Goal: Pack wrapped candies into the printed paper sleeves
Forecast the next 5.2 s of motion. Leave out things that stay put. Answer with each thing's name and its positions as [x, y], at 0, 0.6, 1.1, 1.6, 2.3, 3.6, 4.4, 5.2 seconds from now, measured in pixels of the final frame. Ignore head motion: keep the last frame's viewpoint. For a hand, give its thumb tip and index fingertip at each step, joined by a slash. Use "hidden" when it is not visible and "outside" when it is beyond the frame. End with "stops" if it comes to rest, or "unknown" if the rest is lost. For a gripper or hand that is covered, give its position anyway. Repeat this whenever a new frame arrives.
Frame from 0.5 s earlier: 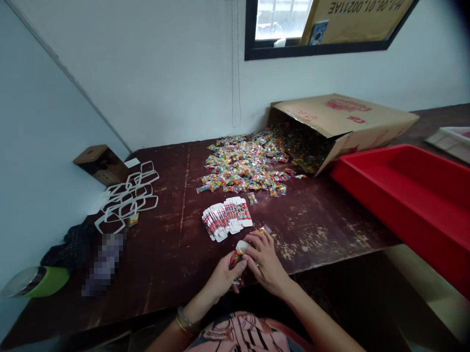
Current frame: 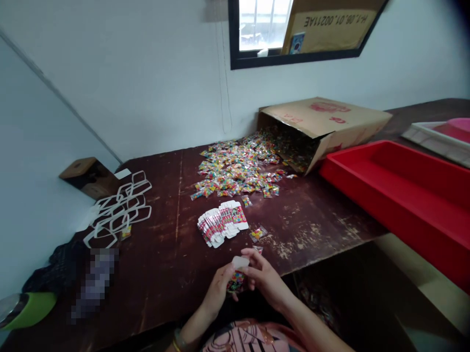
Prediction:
printed paper candy sleeve: [237, 278] [243, 282] [287, 292] hidden hidden hidden hidden hidden
printed paper candy sleeve: [238, 215] [238, 215] [238, 215] [236, 215] [234, 284] [235, 306] [231, 305] [236, 283]
clear packet of colorful candy: [257, 249] [257, 249] [257, 249] [257, 249] [257, 249] [257, 249] hidden [242, 263]
left hand: [234, 265]/[244, 272] [238, 271]/[243, 270] [255, 278]/[259, 273] [238, 268]/[243, 268] [247, 295]/[245, 289] [238, 312]/[246, 284] [236, 304]/[240, 281] [243, 292]/[242, 276]
right hand: [246, 268]/[242, 257] [245, 272]/[237, 264] [280, 276]/[273, 275] [240, 226]/[238, 224] [236, 285]/[238, 281] [237, 297]/[231, 297] [250, 285]/[242, 268] [242, 262]/[240, 257]

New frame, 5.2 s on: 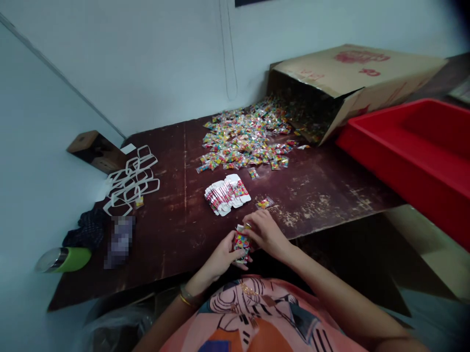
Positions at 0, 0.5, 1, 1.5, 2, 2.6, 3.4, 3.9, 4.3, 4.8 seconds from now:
printed paper candy sleeve: [241, 244] [241, 244] [239, 243] [267, 253] hidden hidden hidden hidden hidden hidden
printed paper candy sleeve: [240, 190] [240, 190] [240, 190] [240, 190] [238, 188] [232, 246] [246, 265] [248, 264] [247, 263] [225, 252]
clear packet of colorful candy: [264, 203] [264, 203] [264, 203] [264, 203] [264, 203] [264, 203] [264, 203] [264, 203] [264, 203] [257, 234]
left hand: [247, 251]/[246, 238] [235, 230]/[250, 239] [242, 236]/[250, 234] [252, 245]/[257, 235] [233, 236]/[240, 234] [244, 253]/[244, 250] [252, 252]/[259, 257] [249, 255]/[259, 250] [249, 261]/[253, 245] [223, 258]/[223, 250]
right hand: [246, 227]/[245, 222] [251, 232]/[248, 225] [245, 231]/[240, 232] [273, 239]/[264, 237] [243, 199]/[240, 198] [235, 240]/[235, 239] [250, 255]/[245, 244] [247, 251]/[244, 256] [252, 260]/[240, 255] [262, 248]/[255, 231]

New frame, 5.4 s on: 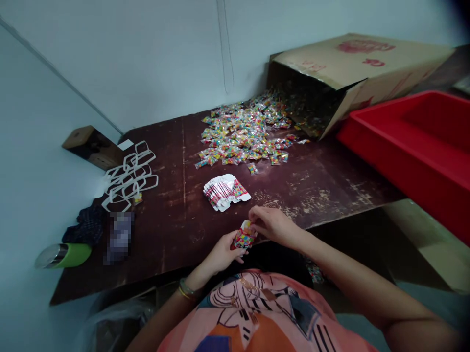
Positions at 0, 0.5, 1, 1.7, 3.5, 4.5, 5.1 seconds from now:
printed paper candy sleeve: [240, 189] [240, 189] [240, 189] [235, 187] [247, 255] [221, 229] [237, 232]
clear packet of colorful candy: [253, 169] [253, 169] [253, 169] [253, 169] [253, 169] [259, 215] hidden
left hand: [249, 251]/[250, 235] [240, 230]/[249, 234] [242, 234]/[249, 230] [235, 226]/[242, 225] unknown
right hand: [250, 227]/[248, 223] [246, 234]/[241, 226] [244, 227]/[238, 227] [247, 200]/[243, 195] [245, 240]/[244, 247] [263, 242]/[257, 220] [243, 224]/[241, 225]

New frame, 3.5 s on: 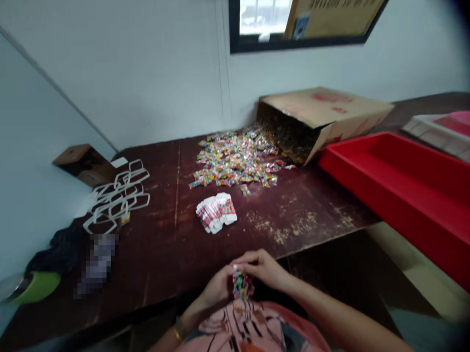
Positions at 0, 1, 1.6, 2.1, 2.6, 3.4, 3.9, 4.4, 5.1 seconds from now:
printed paper candy sleeve: [240, 283] [214, 252] [231, 256] [232, 264] [235, 257] hidden hidden hidden hidden
printed paper candy sleeve: [228, 208] [228, 208] [228, 208] [228, 208] [228, 208] [226, 208] [224, 254] [234, 273] [237, 281]
clear packet of colorful candy: [245, 190] [252, 237] hidden hidden hidden hidden hidden hidden hidden
right hand: [239, 265]/[238, 273] [257, 269]/[250, 244] [237, 248]/[234, 249] [239, 254]/[231, 254] [240, 251]/[237, 248] [229, 215]/[224, 205] [233, 259]/[224, 250] [237, 270]/[240, 272] [244, 265]/[240, 265]

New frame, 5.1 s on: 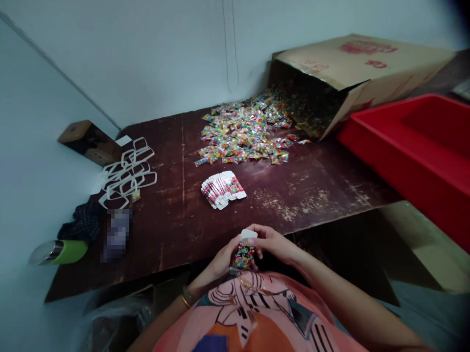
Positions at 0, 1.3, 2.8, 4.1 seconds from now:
printed paper candy sleeve: [245, 253] [228, 259] [238, 232] [237, 240]
left hand: [240, 236]/[255, 253] [230, 252]/[235, 243] [234, 219]/[246, 228] [243, 237]/[249, 233]
right hand: [251, 239]/[247, 239] [262, 177]/[260, 170] [250, 222]/[246, 215] [245, 235]/[237, 227]

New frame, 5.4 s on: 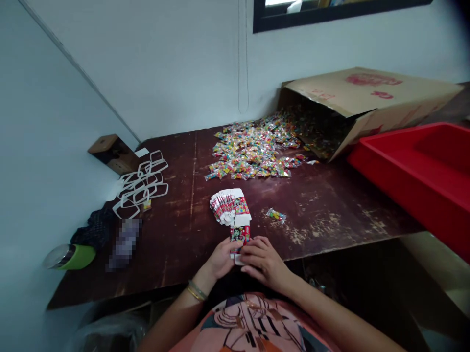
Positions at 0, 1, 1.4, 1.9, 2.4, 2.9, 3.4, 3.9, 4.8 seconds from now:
printed paper candy sleeve: [240, 239] [246, 266] [251, 275] [254, 277] [248, 277] [245, 276] [240, 276] [228, 249] [249, 262]
clear packet of colorful candy: [276, 216] [276, 216] [276, 216] [276, 216] [276, 216] [276, 216] [274, 213] [269, 247] hidden
left hand: [243, 241]/[247, 238] [254, 261]/[253, 262] [253, 270]/[263, 270] [255, 278]/[262, 270] [247, 272]/[257, 262] [249, 278]/[252, 253] [241, 275]/[244, 259] [230, 252]/[231, 246] [249, 250]/[255, 259]
right hand: [246, 259]/[239, 251] [249, 258]/[248, 263] [255, 263]/[253, 255] [255, 273]/[247, 261] [249, 266]/[242, 266] [255, 270]/[244, 267] [271, 231]/[268, 214] [272, 263]/[269, 247] [257, 253]/[252, 247]

